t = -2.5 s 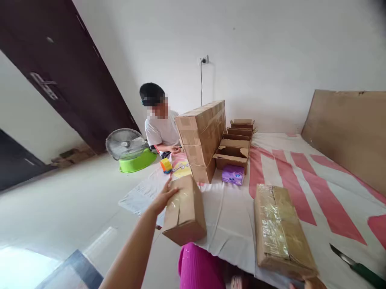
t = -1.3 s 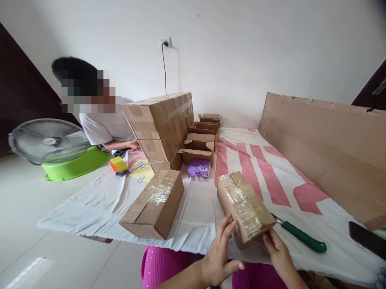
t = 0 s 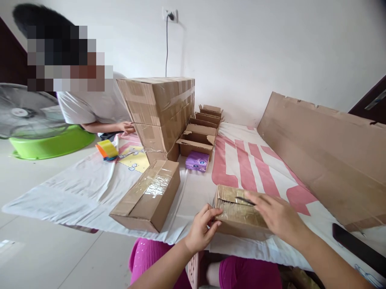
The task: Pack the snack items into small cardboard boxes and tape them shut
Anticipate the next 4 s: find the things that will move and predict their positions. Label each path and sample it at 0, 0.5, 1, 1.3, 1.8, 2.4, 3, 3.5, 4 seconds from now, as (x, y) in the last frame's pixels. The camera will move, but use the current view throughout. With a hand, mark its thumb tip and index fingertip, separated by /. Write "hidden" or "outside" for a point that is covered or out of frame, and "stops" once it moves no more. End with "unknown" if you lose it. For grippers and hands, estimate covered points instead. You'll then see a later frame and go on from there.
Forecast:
small cardboard box with yellowish tape: (240, 213) (243, 212) (247, 212) (246, 212) (248, 219) stops
green utility knife: (256, 206) (288, 211) (297, 221) (291, 233) (296, 234) (301, 235) stops
left hand: (219, 222)/(222, 212) (217, 222)/(221, 213) (215, 219)/(216, 201) (214, 219)/(219, 209) (210, 223)/(210, 216) (209, 212)/(212, 210) (216, 207)/(213, 202) (216, 211)/(214, 204) (215, 209)/(213, 207)
right hand: (261, 206)/(247, 194) (276, 209)/(256, 204) (294, 221)/(285, 211) (284, 226)/(279, 217) (286, 232)/(285, 239) (266, 241)/(271, 249) (266, 241)/(271, 251) (265, 240)/(270, 248) (264, 240)/(269, 247)

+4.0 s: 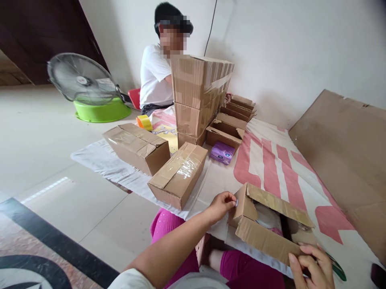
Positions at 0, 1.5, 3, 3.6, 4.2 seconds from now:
small cardboard box with yellowish tape: (273, 226) (273, 226) (312, 243) (298, 232) (292, 229)
left hand: (238, 204)/(235, 202) (237, 200)/(232, 200) (248, 231)/(255, 232) (273, 236)/(262, 218) (248, 206)/(244, 193)
right hand: (291, 254)/(295, 263) (291, 253)/(296, 266) outside (316, 257)/(308, 240) (283, 219)/(289, 199)

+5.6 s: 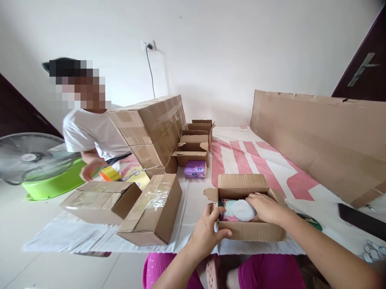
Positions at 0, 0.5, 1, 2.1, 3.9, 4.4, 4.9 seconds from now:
small cardboard box with yellowish tape: (246, 210) (245, 210) (203, 199) (211, 207) (195, 201) (196, 195) (197, 189)
pink wet wipes pack with white lid: (240, 210) (240, 207) (274, 201) (284, 159) (218, 248) (211, 241) (203, 216)
left hand: (232, 233)/(226, 213) (218, 230)/(212, 221) (188, 197)/(183, 188) (263, 171)/(260, 157) (205, 264)/(213, 228) (206, 258)/(210, 226) (190, 225)/(187, 207)
right hand: (252, 219)/(246, 207) (248, 213)/(247, 196) (284, 211)/(287, 192) (297, 164)/(302, 144) (221, 207)/(214, 181) unknown

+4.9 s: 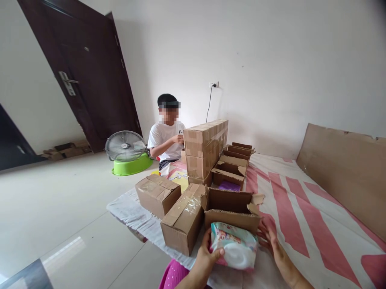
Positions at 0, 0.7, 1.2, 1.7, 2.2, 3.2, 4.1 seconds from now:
small cardboard box with yellowish tape: (232, 213) (231, 197) (232, 190) (234, 182) (235, 180) (227, 183) (228, 182)
pink wet wipes pack with white lid: (234, 246) (232, 218) (233, 213) (234, 203) (231, 202) (224, 201) (227, 199)
left hand: (221, 251)/(217, 227) (222, 216)/(216, 207) (232, 224)/(235, 202) (233, 211)/(237, 192) (230, 207)/(234, 193) (236, 209)/(235, 196) (235, 205)/(235, 193)

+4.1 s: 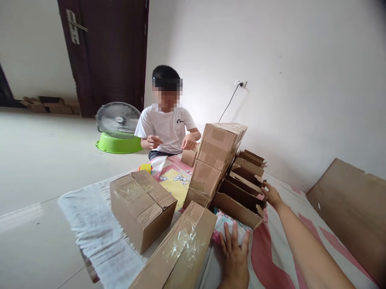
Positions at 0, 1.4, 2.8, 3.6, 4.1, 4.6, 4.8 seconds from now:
small cardboard box with yellowish tape: (238, 207) (248, 192) stops
small cardboard box with clear tape: (180, 250) (180, 250) outside outside outside outside outside
pink wet wipes pack with white lid: (231, 230) (242, 210) stops
left hand: (244, 246)/(249, 231) (230, 250)/(236, 240) (236, 284)/(230, 250) (165, 265)/(183, 246) outside outside outside
right hand: (262, 185)/(262, 183) (240, 266)/(242, 247) outside outside outside outside outside

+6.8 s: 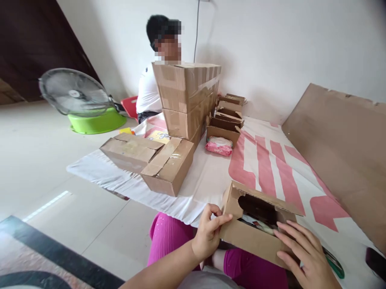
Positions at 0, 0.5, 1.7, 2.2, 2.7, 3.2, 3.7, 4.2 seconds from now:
small cardboard box with clear tape: (258, 225) (256, 216) (265, 228) (259, 222) (259, 221) (258, 220) (231, 184) (226, 181)
white and yellow snack packet: (258, 225) (258, 225) (258, 225) (258, 225) (255, 215) (264, 214) (272, 222) (278, 229)
left hand: (224, 223)/(231, 217) (219, 209)/(223, 201) (249, 237)/(243, 226) (221, 206)/(218, 201) (226, 215)/(229, 207) (226, 214)/(227, 215) (203, 181)/(200, 185) (201, 181)/(199, 183)
right hand: (282, 252)/(276, 232) (274, 243)/(272, 237) (288, 249)/(290, 238) (292, 231)/(285, 224) (281, 217)/(271, 211) (292, 213)/(286, 213) unknown

